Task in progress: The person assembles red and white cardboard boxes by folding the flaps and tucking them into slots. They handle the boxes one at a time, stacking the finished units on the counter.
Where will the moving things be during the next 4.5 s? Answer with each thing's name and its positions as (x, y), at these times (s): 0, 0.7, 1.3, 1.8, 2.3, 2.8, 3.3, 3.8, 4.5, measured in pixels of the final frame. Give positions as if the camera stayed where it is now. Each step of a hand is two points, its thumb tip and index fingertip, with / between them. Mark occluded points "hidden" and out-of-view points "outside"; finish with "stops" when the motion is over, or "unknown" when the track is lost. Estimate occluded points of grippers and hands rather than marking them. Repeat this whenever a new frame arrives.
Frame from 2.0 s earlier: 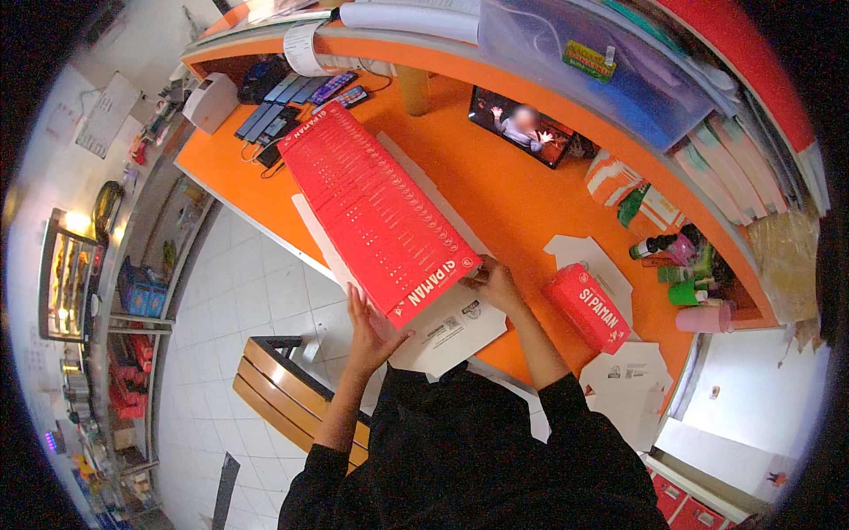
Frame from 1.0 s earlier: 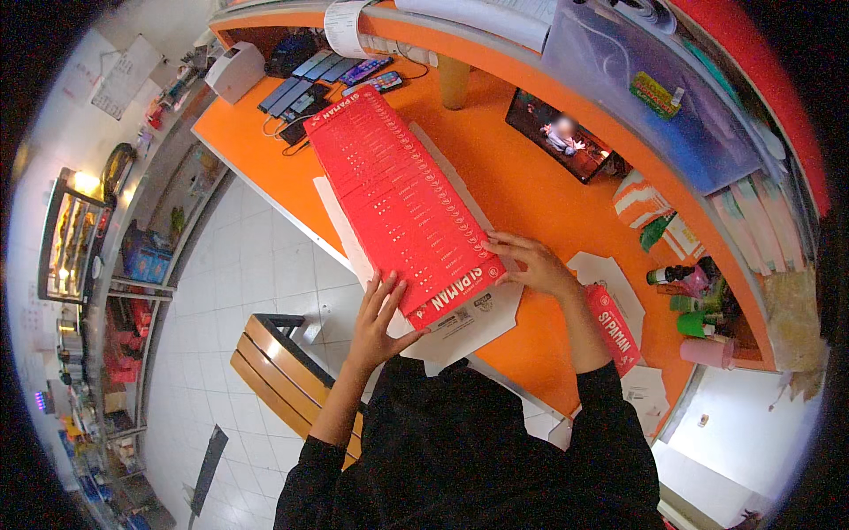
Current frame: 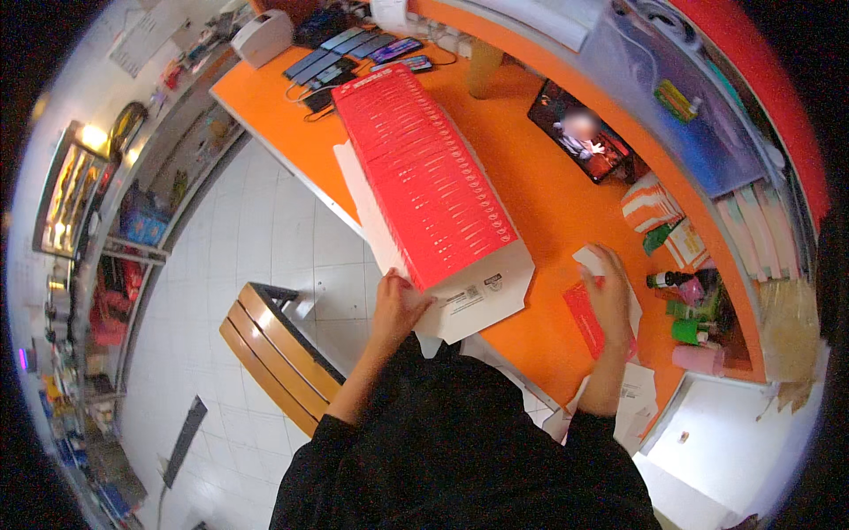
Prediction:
red and white cardboard box: (594, 311) (611, 281) (601, 267) (601, 267) (601, 267) (601, 267) (624, 270) (488, 277) (483, 278)
left hand: (428, 300)/(405, 282) (429, 291)/(423, 286) (431, 283)/(426, 273) (433, 282)/(421, 276) (428, 283)/(417, 268) (439, 282)/(437, 254) (433, 285)/(426, 252) (439, 304)/(429, 252) (441, 307)/(430, 253)
right hand: (579, 273)/(591, 243) (529, 291)/(536, 272) (443, 284)/(451, 280) (442, 288)/(447, 284) (448, 287)/(451, 282) (466, 290)/(461, 277) (593, 278)/(599, 270) (431, 306)/(438, 284) (522, 275)/(523, 240)

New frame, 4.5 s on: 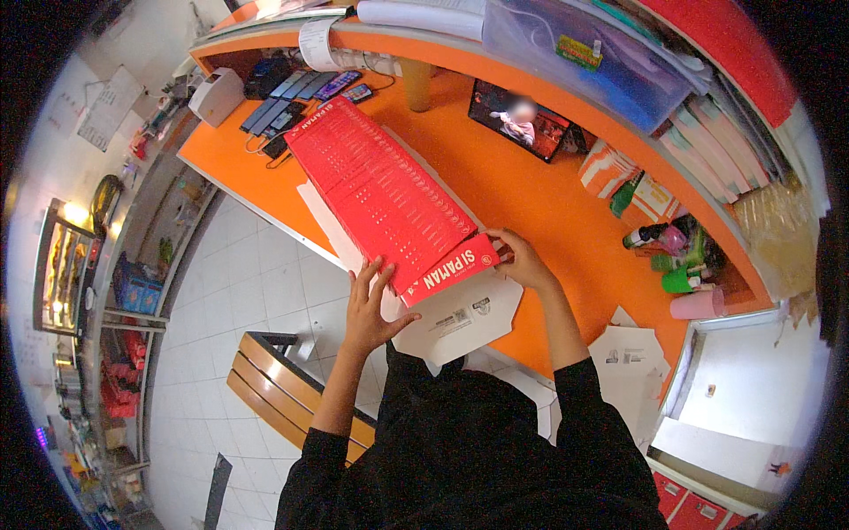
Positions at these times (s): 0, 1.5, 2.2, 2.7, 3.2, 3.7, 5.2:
stack of nested red and white boxes: (378, 199) (381, 204) (382, 200) (378, 201) (384, 202) (382, 202) (396, 212)
red and white cardboard box: (626, 378) (626, 378) (626, 378) (626, 378) (626, 378) (626, 378) (604, 378)
left hand: (417, 315)/(393, 265) (411, 311)/(387, 274) (414, 309)/(392, 273) (413, 307)/(390, 274) (406, 307)/(386, 276) (406, 308)/(386, 277) (551, 378)/(557, 365)
right hand: (491, 268)/(484, 234) (474, 256)/(473, 235) (484, 243)/(465, 225) (474, 259)/(462, 232) (477, 247)/(464, 217) (476, 247)/(450, 214) (608, 438)/(621, 443)

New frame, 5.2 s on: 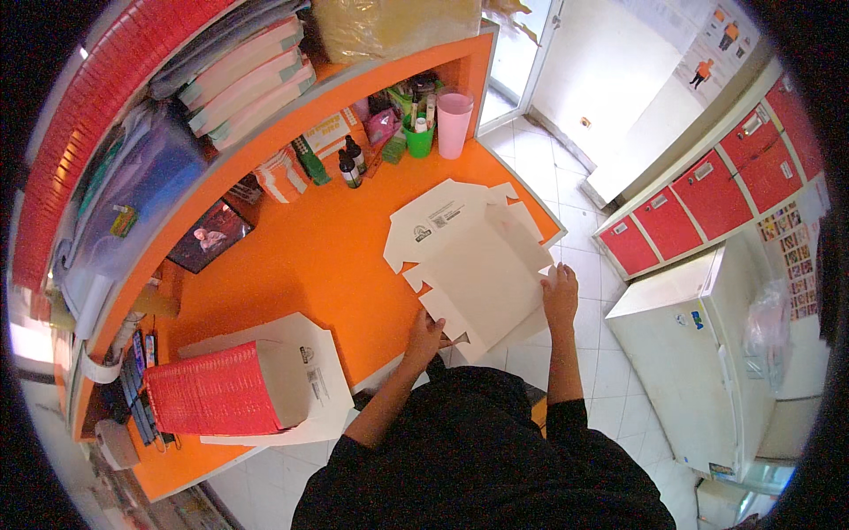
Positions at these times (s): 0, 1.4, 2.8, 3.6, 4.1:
red and white cardboard box: (471, 265) (479, 250) (338, 238) (422, 256) (413, 282)
left hand: (443, 320)/(436, 305) (444, 301)/(437, 289) (412, 281)/(417, 264) (406, 301)/(413, 283) (405, 296)/(412, 291)
right hand: (545, 278)/(558, 265) (545, 260)/(549, 247) (446, 345)/(426, 282) (458, 237)/(449, 211) (415, 265)/(411, 256)

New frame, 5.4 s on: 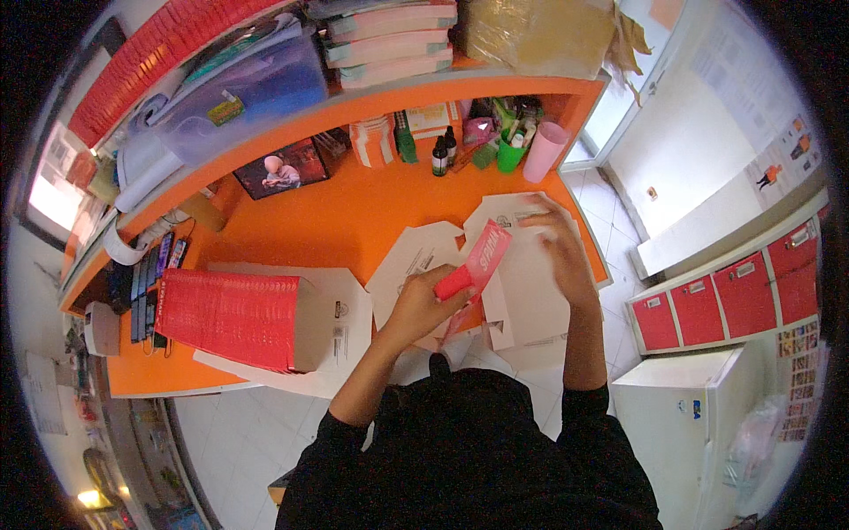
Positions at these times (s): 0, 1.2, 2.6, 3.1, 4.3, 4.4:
red and white cardboard box: (451, 276) (458, 288) (441, 281) (432, 217) (406, 219) (406, 219)
red and white cardboard box: (528, 272) (528, 272) (528, 272) (528, 272) (566, 235) (569, 234)
left hand: (470, 289)/(464, 281) (476, 286)/(482, 285) (422, 246)/(440, 250) (457, 251)/(462, 245) (541, 256)/(548, 268) (542, 250)/(549, 262)
right hand: (534, 233)/(530, 223) (489, 267)/(494, 259) (472, 311)/(465, 288) (542, 275)/(563, 256) (571, 311)/(580, 294) (563, 314)/(574, 295)

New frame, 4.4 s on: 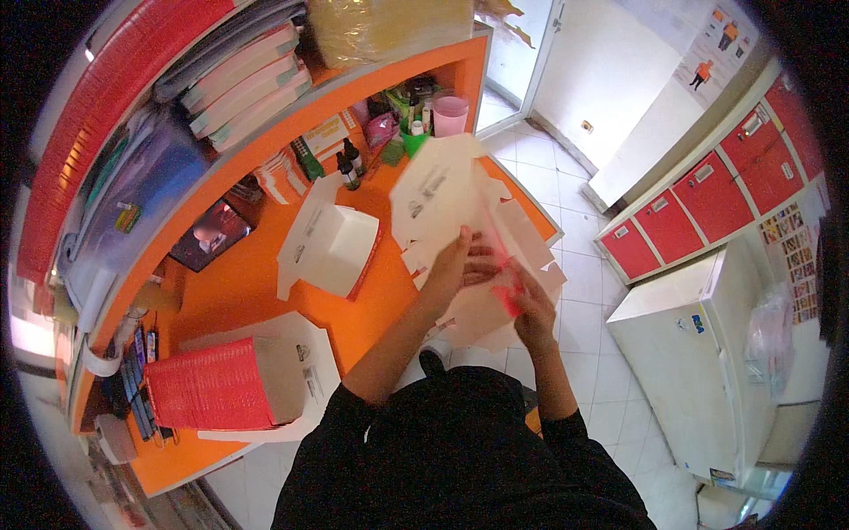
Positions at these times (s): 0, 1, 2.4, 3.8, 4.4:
red and white cardboard box: (464, 225) (454, 223) (473, 276) (416, 282) (429, 284)
left hand: (469, 234)/(484, 242) (472, 246)/(488, 241) (455, 279)/(458, 272) (437, 296)/(436, 291) (443, 279)/(448, 273)
right hand: (512, 291)/(516, 270) (496, 288)/(506, 245) (483, 252)/(481, 246) (483, 232)/(470, 229) (454, 271)/(452, 264)

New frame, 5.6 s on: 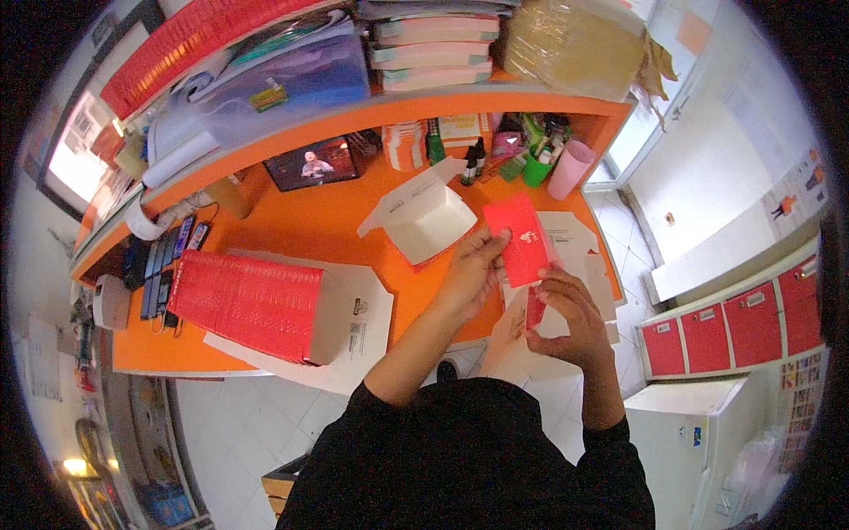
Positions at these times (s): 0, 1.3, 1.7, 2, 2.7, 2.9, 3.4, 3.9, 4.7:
red and white cardboard box: (524, 272) (460, 171) (457, 199) (449, 203) stops
red and white cardboard box: (573, 258) (573, 258) (574, 294) (581, 285) (619, 263) (621, 250) (626, 231) (583, 289) (607, 283)
left hand: (508, 231)/(519, 225) (463, 242)/(474, 237) (450, 231)/(458, 212) (525, 291)/(528, 274) (593, 275)/(599, 280) (592, 284)/(603, 286) (589, 312)/(597, 304) (549, 313)/(548, 312) (566, 309)/(545, 243)
right hand: (527, 332)/(542, 295) (598, 337)/(619, 334) (622, 340)/(633, 344) (610, 331)/(618, 332) (583, 346)/(602, 317) (578, 337)/(604, 299) (632, 321)/(627, 292) (580, 300)/(582, 291) (649, 311)/(643, 299)

